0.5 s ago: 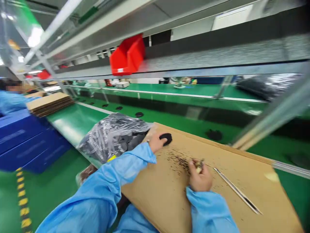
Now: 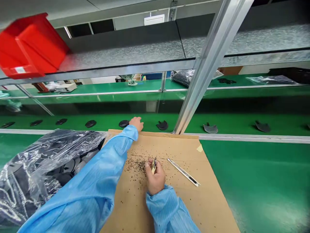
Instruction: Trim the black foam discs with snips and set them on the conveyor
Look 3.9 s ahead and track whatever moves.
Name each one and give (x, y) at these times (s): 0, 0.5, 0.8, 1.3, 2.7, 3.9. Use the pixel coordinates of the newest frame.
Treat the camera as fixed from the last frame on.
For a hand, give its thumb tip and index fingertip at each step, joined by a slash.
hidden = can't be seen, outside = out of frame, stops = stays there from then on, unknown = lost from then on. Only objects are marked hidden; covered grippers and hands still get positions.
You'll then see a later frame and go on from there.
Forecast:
metal snips: (154, 166) (157, 164) (158, 163) (143, 169) (137, 170) (131, 179)
black curved piece with tab: (162, 126) (159, 122) (141, 137) (117, 165) (119, 167) (118, 171)
left hand: (143, 123)/(141, 119) (159, 124)/(158, 120) (135, 133)/(137, 131) (121, 162)/(119, 157) (122, 168)/(121, 159) (121, 162)/(122, 159)
right hand: (147, 163)/(148, 161) (149, 161)/(151, 160) (147, 162)/(151, 158) (138, 171)/(140, 157) (137, 174)/(134, 166) (130, 182)/(127, 172)

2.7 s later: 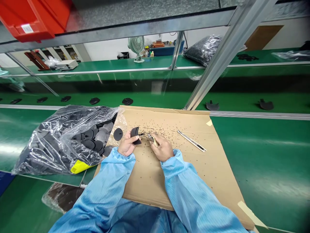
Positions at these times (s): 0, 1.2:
metal snips: (152, 138) (146, 146)
right hand: (152, 142)/(148, 135) (145, 148)/(142, 140)

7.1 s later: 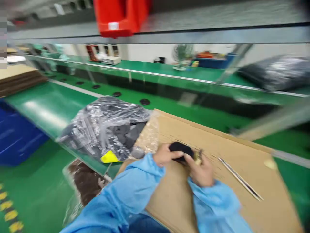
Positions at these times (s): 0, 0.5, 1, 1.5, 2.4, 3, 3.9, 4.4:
metal snips: hidden (200, 160) (203, 162) (202, 160) (201, 165) (202, 170) (215, 166) (216, 164)
black curved piece with tab: (182, 151) (180, 152) (180, 151) (179, 154) (178, 152) (178, 157) (171, 128) (172, 111)
black flat disc: (178, 150) (176, 150) (176, 149) (175, 152) (178, 152) (178, 157) (170, 128) (172, 111)
left hand: (188, 156)/(189, 150) (188, 159)/(186, 151) (189, 157)/(186, 149) (188, 157)/(187, 150) (187, 154)/(184, 150) (187, 160)/(189, 155) (180, 130)/(178, 123) (209, 122)/(205, 116)

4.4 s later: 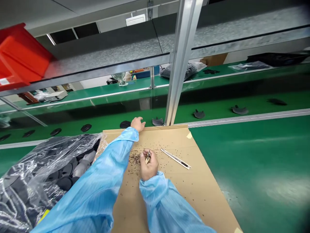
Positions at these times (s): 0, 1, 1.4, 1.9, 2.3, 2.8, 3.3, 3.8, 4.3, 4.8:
metal snips: (148, 157) (146, 156) (131, 166) (128, 167) (129, 167) (133, 165) (132, 166) (127, 172) (126, 173) (129, 171)
black curved piece with tab: (157, 122) (114, 154) (109, 164) (111, 165) (111, 165) (111, 163) (112, 159) (113, 165) (115, 170) (114, 167)
left hand: (145, 122)/(142, 119) (113, 146)/(114, 145) (113, 160)/(113, 154) (114, 161)/(116, 152) (115, 162)/(115, 153) (115, 161)/(113, 157) (112, 157)/(111, 156) (115, 159)/(118, 155) (118, 162)/(121, 158) (117, 161)/(120, 156)
right hand: (143, 154)/(144, 151) (139, 156)/(144, 146) (128, 168)/(126, 158) (126, 170)/(124, 160) (131, 170)/(125, 161) (128, 168)/(127, 160) (129, 169)/(126, 160) (126, 175)/(123, 165) (127, 178)/(123, 169) (127, 174)/(122, 167)

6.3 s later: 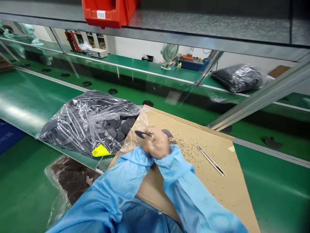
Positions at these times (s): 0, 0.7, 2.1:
metal snips: (152, 137) (186, 147) (180, 152)
black flat disc: (142, 135) (166, 142) (169, 144)
right hand: (146, 135)/(145, 134) (177, 143)/(179, 144) (174, 148)/(173, 146)

